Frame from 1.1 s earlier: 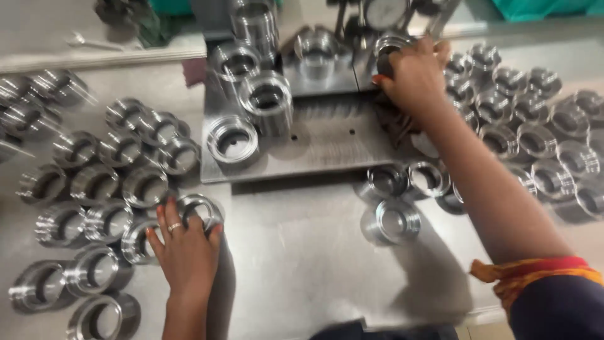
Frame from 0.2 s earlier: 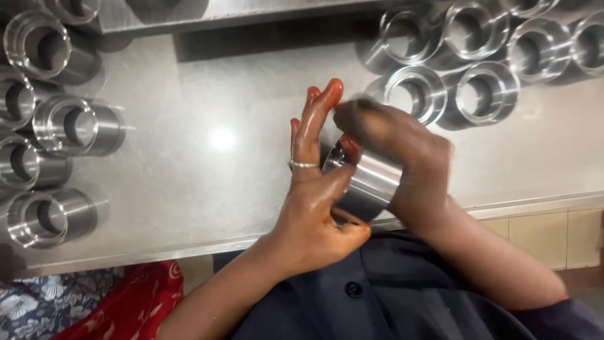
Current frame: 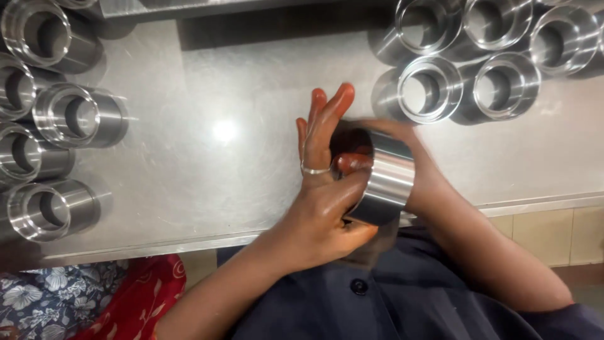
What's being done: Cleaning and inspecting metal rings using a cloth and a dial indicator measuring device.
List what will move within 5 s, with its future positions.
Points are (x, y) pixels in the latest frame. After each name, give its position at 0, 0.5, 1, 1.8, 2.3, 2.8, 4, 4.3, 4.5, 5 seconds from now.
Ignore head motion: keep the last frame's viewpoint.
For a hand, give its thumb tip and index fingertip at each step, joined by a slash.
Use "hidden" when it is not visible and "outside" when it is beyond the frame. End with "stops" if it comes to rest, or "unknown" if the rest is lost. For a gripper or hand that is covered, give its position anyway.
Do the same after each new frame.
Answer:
shiny steel ring: (376, 177) (376, 181) (366, 168) (350, 158) (350, 164) outside outside outside outside outside
dark cloth: (363, 189) (373, 118) (385, 115) (388, 173) (383, 123) (322, 165) (300, 165) (300, 164) (301, 162) (301, 158)
left hand: (382, 211)/(379, 193) (367, 220)/(362, 209) (363, 204)/(350, 200) (364, 198)/(356, 196) (353, 198)/(349, 189) (110, 34)/outside outside outside outside outside
right hand: (338, 170)/(331, 158) (348, 146)/(355, 107) (374, 148)/(371, 109) (357, 169)/(391, 189) (336, 169)/(360, 115) (329, 188)/(315, 153) (322, 193)/(301, 156) (321, 193)/(301, 156) (320, 192)/(302, 154) (323, 185)/(303, 151)

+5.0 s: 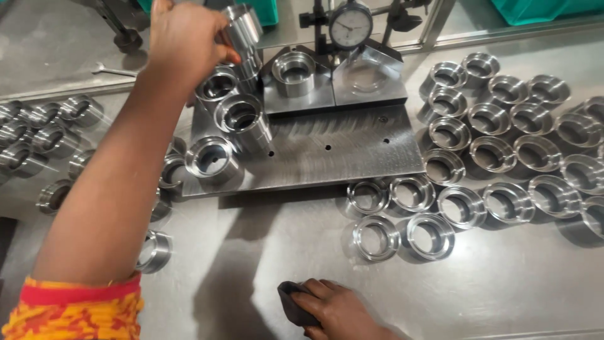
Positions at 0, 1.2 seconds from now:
dark cloth: (294, 303) (297, 286)
left hand: (238, 59)/(226, 42) (187, 223)/(194, 215)
right hand: (313, 331)/(295, 297) (261, 64)/(209, 40)

